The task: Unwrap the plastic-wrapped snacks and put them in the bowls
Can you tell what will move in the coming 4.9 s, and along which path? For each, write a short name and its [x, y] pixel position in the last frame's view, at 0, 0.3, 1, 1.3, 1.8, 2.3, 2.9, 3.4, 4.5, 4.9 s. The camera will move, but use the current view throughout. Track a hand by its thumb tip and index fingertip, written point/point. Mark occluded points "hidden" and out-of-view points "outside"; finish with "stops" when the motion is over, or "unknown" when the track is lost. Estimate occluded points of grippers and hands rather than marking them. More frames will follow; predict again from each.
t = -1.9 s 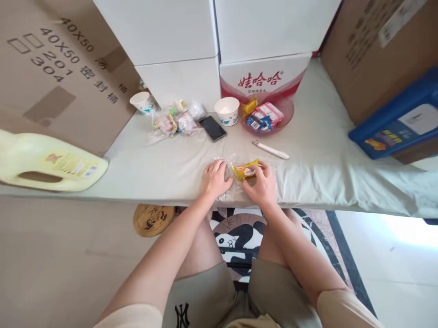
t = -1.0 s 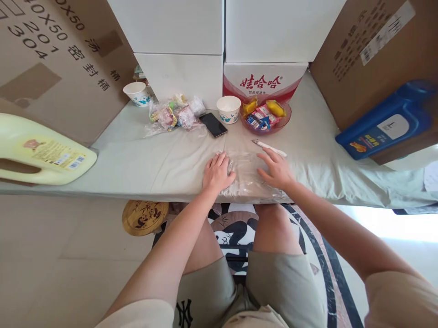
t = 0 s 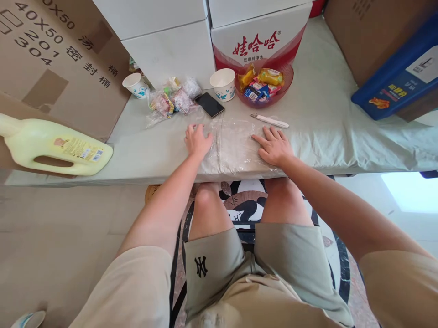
clear plastic wrap: [234, 148] [243, 153] [250, 157] [247, 160] [249, 158] [248, 167] [251, 139] [250, 153] [243, 160] [246, 168]
left hand: [213, 138]/[210, 131] [224, 174]/[231, 159] [210, 166]/[210, 166] [213, 155]/[211, 158] [213, 149]/[212, 148] [223, 152]/[228, 139] [244, 152]/[245, 146] [235, 141]/[238, 147] [240, 157]/[238, 156] [241, 159]/[237, 162]
right hand: [258, 150]/[253, 137] [261, 150]/[257, 135] [286, 174]/[276, 164] [272, 172]/[272, 176] [280, 156]/[284, 145] [265, 176]/[266, 149] [253, 147]/[261, 147] [261, 151]/[260, 153] [253, 169]/[255, 142] [254, 165]/[253, 167]

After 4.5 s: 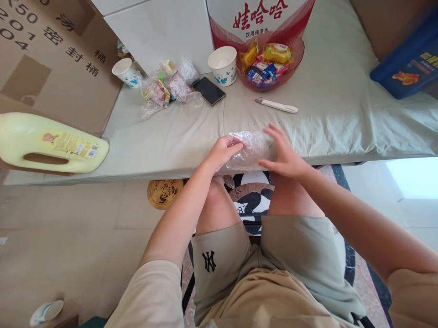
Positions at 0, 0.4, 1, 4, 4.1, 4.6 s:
clear plastic wrap: [248, 149] [252, 157] [257, 146] hidden hidden hidden
brown snack packet with barcode: [178, 87] [178, 87] [178, 87] hidden [220, 93] [238, 97]
clear plastic wrap: [179, 87] [179, 87] [179, 87] hidden [217, 90] [238, 97]
left hand: [244, 146]/[242, 145] [246, 147]/[242, 151] [244, 142]/[243, 138] [213, 129]/[217, 128] [214, 127]/[217, 124] [236, 112]/[243, 103]
right hand: [259, 158]/[261, 129] [261, 154]/[260, 156] [266, 142]/[263, 135] unknown

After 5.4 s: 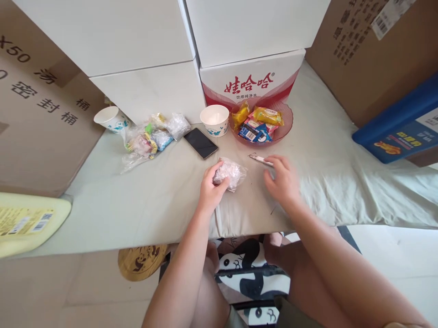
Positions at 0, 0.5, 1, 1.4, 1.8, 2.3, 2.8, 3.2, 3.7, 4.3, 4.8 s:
brown snack packet with barcode: [229, 173] [232, 173] [232, 174] [239, 178] [237, 183] [235, 187] [238, 190] [243, 191] [235, 201] [257, 129] [257, 129]
clear plastic wrap: [230, 173] [231, 175] [232, 176] [237, 179] [227, 185] [225, 192] [227, 196] [228, 193] [221, 190] [202, 188] [217, 191]
white utility knife: [268, 163] [245, 178] [269, 170] [274, 174] stops
left hand: [228, 178]/[224, 163] [232, 182]/[218, 163] [223, 174]/[218, 165] [231, 180]/[222, 166] [204, 182]/[203, 168] [202, 187]/[204, 181] [211, 186]/[212, 197] [202, 175]/[205, 198] [185, 173]/[204, 182] [171, 174]/[174, 188] [181, 186]/[178, 185]
right hand: [264, 173]/[260, 164] [252, 183]/[245, 183] [274, 173]/[270, 167] [248, 193]/[243, 173] [271, 182]/[268, 172] [265, 197]/[260, 199] [264, 198]/[245, 193] [253, 190]/[247, 187] [243, 211]/[234, 201] [259, 162]/[264, 157] [256, 222]/[239, 200]

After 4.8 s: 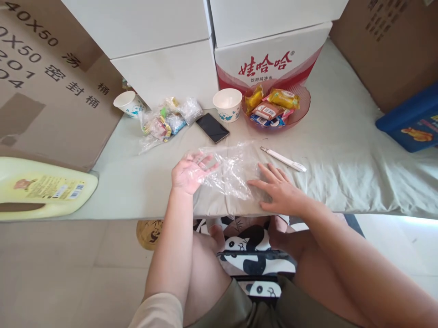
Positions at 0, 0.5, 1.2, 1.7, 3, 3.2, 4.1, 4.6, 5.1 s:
clear plastic wrap: [227, 170] [225, 180] [237, 187] [228, 181] [247, 209] [253, 211] [248, 176] [252, 186] [246, 191]
right hand: [263, 204]/[247, 183] [262, 202]/[255, 199] [265, 192]/[264, 192] [262, 195]/[263, 162] [260, 217]/[250, 184] [257, 204]/[254, 181] [265, 186]/[261, 183] [263, 171]/[268, 157] [260, 186]/[263, 170]

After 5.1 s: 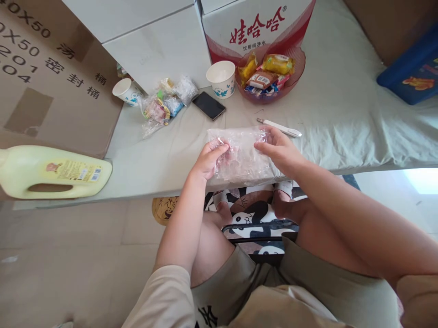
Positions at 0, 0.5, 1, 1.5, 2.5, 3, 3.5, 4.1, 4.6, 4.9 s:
clear plastic wrap: [240, 155] [234, 147] [243, 130] [248, 131] [243, 114] [211, 76] hidden hidden hidden hidden
white snack packet: [185, 89] [185, 89] [185, 89] [185, 89] [185, 89] [185, 89] [185, 89] [185, 82] [248, 129] [246, 132]
clear plastic wrap: [185, 89] [185, 89] [185, 89] [185, 89] [185, 89] [185, 89] [185, 89] [184, 82] [247, 129] [246, 132]
left hand: [232, 145]/[228, 146] [226, 144]/[222, 143] [229, 130]/[228, 131] [226, 137]/[219, 133] [220, 130]/[227, 140] [216, 128]/[216, 143] [218, 127]/[216, 143] [224, 133]/[221, 143] [224, 123]/[227, 123] [242, 133]/[239, 122]
right hand: [251, 146]/[254, 133] [249, 144]/[247, 140] [266, 120]/[260, 122] [255, 135]/[261, 130] [242, 110]/[249, 107] [214, 83]/[211, 73] [185, 81]/[180, 74] [186, 93]/[183, 83] [250, 127]/[256, 127] [259, 124]/[258, 127]

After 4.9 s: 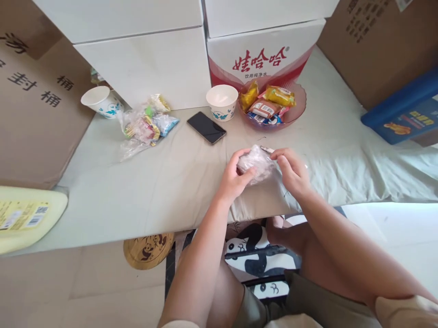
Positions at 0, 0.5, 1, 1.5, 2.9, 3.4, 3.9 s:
white snack packet: [256, 164] [250, 159] [228, 156] [242, 170] [269, 176] [264, 184] [273, 182]
clear plastic wrap: [256, 164] [249, 159] [228, 156] [239, 168] [259, 176] [250, 184] [259, 177]
left hand: [256, 168]/[249, 152] [256, 169]/[232, 145] [232, 158]/[216, 150] [224, 163]/[222, 157] [245, 189]/[246, 181] unknown
right hand: [274, 158]/[270, 160] [279, 159]/[273, 168] [274, 161]/[270, 162] [254, 180]/[250, 159] [274, 181]/[257, 178] [272, 205]/[269, 207] [270, 192]/[264, 168]

